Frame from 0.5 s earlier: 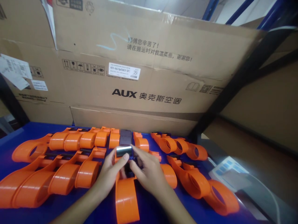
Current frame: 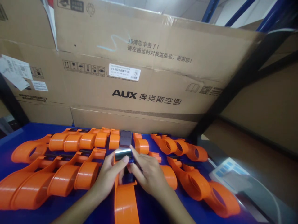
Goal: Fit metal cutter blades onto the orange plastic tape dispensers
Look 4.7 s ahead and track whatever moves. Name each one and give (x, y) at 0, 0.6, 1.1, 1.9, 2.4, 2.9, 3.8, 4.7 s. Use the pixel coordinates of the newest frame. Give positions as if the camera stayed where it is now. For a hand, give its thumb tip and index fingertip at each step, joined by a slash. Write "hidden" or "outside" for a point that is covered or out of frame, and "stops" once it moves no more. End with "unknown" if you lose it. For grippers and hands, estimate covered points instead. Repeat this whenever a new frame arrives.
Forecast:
small blue plastic clip: (130, 161) (131, 161) (131, 161) (129, 159) (131, 160) (132, 161) (140, 159) hidden
left hand: (127, 157)/(127, 161) (128, 156)/(128, 159) (128, 157)/(128, 158) (126, 153)/(125, 159) (127, 153)/(126, 158) (127, 155)/(128, 161) (128, 155)/(129, 157) (122, 149)/(127, 162)
right hand: (132, 163)/(130, 143) (132, 163)/(130, 143) (132, 164)/(130, 143) (131, 163)/(128, 144) (134, 163)/(129, 144) (134, 162)/(130, 152) (146, 157)/(142, 157) (136, 159)/(132, 154)

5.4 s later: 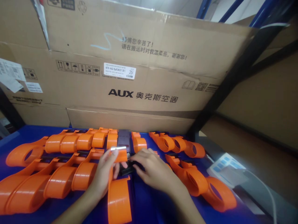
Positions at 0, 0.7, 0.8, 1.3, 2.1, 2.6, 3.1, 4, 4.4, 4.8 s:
orange tape dispenser: (119, 193) (122, 198) (123, 198) (124, 197) (117, 192) (116, 190) (116, 190) (130, 158) (160, 138) (154, 139)
metal cutter blade: (119, 148) (126, 155) (128, 157) (128, 154) (136, 146) (128, 157) (127, 159) stops
left hand: (118, 149)/(124, 160) (128, 157)/(131, 160) (129, 158)/(131, 161) (129, 157)/(132, 159) (119, 149)/(122, 154) (116, 147)/(119, 155) (118, 147)/(120, 157) (104, 141)/(112, 138) (108, 143)/(114, 141) (112, 145)/(118, 147)
right hand: (137, 164)/(129, 163) (135, 157)/(130, 154) (134, 158)/(130, 156) (135, 155)/(134, 157) (143, 147)/(141, 149) (135, 157)/(132, 159) (135, 159)/(131, 163) (137, 162)/(135, 146) (160, 136)/(166, 132) (155, 139)/(159, 132)

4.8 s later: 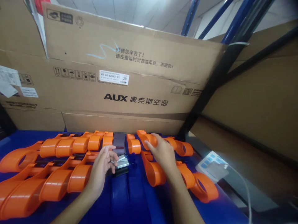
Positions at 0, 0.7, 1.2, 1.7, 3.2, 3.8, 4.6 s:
orange tape dispenser: (169, 142) (169, 142) (169, 142) (155, 145) (117, 167) (115, 176) (114, 177)
black plastic blade cover: hidden hidden hidden hidden (122, 142) (120, 149) (118, 149)
metal cutter blade: hidden hidden hidden hidden (122, 139) (120, 145) (119, 145)
small blue plastic clip: hidden hidden hidden hidden (128, 147) (126, 156) (125, 156)
left hand: (108, 147)/(114, 149) (111, 150)/(118, 151) (114, 150)/(118, 153) (118, 152)/(120, 156) (115, 156)/(117, 149) (117, 152)/(118, 147) (114, 152)/(112, 142)
right hand: (148, 140)/(152, 134) (144, 142)/(149, 137) (157, 140)/(159, 135) (155, 142)/(157, 139) (132, 150)/(131, 150) (129, 160)/(132, 166) (128, 160)/(131, 166)

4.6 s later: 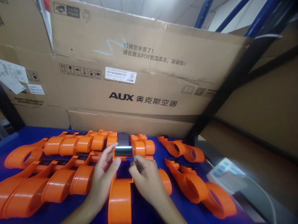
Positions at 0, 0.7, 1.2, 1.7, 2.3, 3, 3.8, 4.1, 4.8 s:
orange tape dispenser: (120, 194) (114, 193) (110, 193) (121, 195) (116, 199) (115, 198) (114, 205) (105, 205) (111, 203)
black plastic blade cover: (123, 152) (120, 150) (117, 149) (124, 156) (122, 155) (120, 153) (123, 158) (122, 159) (120, 157)
metal cutter blade: (123, 147) hidden hidden (124, 152) (122, 151) (120, 150) (122, 153) stops
small blue plastic clip: (129, 159) (128, 156) (126, 154) (131, 163) (128, 161) (128, 158) (130, 164) (138, 163) (138, 158)
right hand: (133, 164)/(136, 171) (133, 176)/(126, 173) (130, 161)/(129, 152) (132, 164)/(128, 155) (129, 165)/(127, 153) (133, 164)/(127, 152) (132, 165)/(129, 165) (135, 161)/(132, 166) (139, 157)/(138, 158)

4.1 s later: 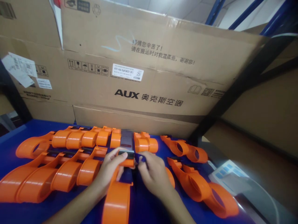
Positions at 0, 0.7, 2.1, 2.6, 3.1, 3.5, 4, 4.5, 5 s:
orange tape dispenser: (117, 195) (120, 195) (121, 193) (122, 195) (125, 198) (128, 197) (125, 196) (121, 191) (121, 191)
black plastic blade cover: (126, 155) (125, 153) (139, 152) hidden hidden hidden hidden hidden hidden
metal cutter blade: (127, 151) (126, 149) (125, 148) (127, 150) (133, 156) (134, 155) (135, 153) (143, 147) (134, 157)
left hand: (128, 153)/(130, 154) (127, 150)/(125, 157) (126, 150)/(125, 154) (128, 153)/(127, 157) (135, 158)/(135, 157) (136, 157)/(136, 153) (134, 157)/(134, 154) (125, 148)/(125, 150) (125, 149)/(125, 150)
right hand: (139, 158)/(137, 163) (142, 154)/(141, 156) (144, 154)/(140, 151) (140, 157)/(136, 156) (138, 156)/(134, 156) (139, 155)/(138, 157) (140, 153)/(141, 156) (147, 148)/(146, 150) (140, 156)/(135, 156)

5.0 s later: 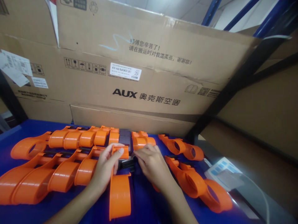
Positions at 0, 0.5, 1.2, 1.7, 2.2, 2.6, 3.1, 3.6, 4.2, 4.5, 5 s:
orange tape dispenser: (120, 189) (120, 189) (132, 158) (167, 140) (161, 147) (164, 147) stops
orange tape dispenser: (189, 180) (189, 180) (189, 180) (189, 180) (189, 180) (189, 180) (186, 188) hidden (125, 185) (125, 185) (136, 176)
left hand: (123, 148)/(123, 149) (123, 149)/(123, 149) (111, 140)/(114, 137) (120, 148)/(126, 148) (125, 150)/(129, 153) (132, 157)/(134, 160) (132, 157)/(133, 160) (132, 162)/(137, 153) (121, 148)/(124, 145) (124, 147)/(127, 147) (129, 146)/(127, 136)
right hand: (138, 155)/(133, 155) (141, 152)/(139, 156) (138, 168)/(135, 150) (168, 138)/(172, 134) (167, 143)/(170, 140) (179, 168)/(183, 167) (183, 172)/(180, 172) (177, 177)/(169, 166) (144, 139)/(140, 137) (138, 146)/(135, 149) (137, 150)/(134, 148)

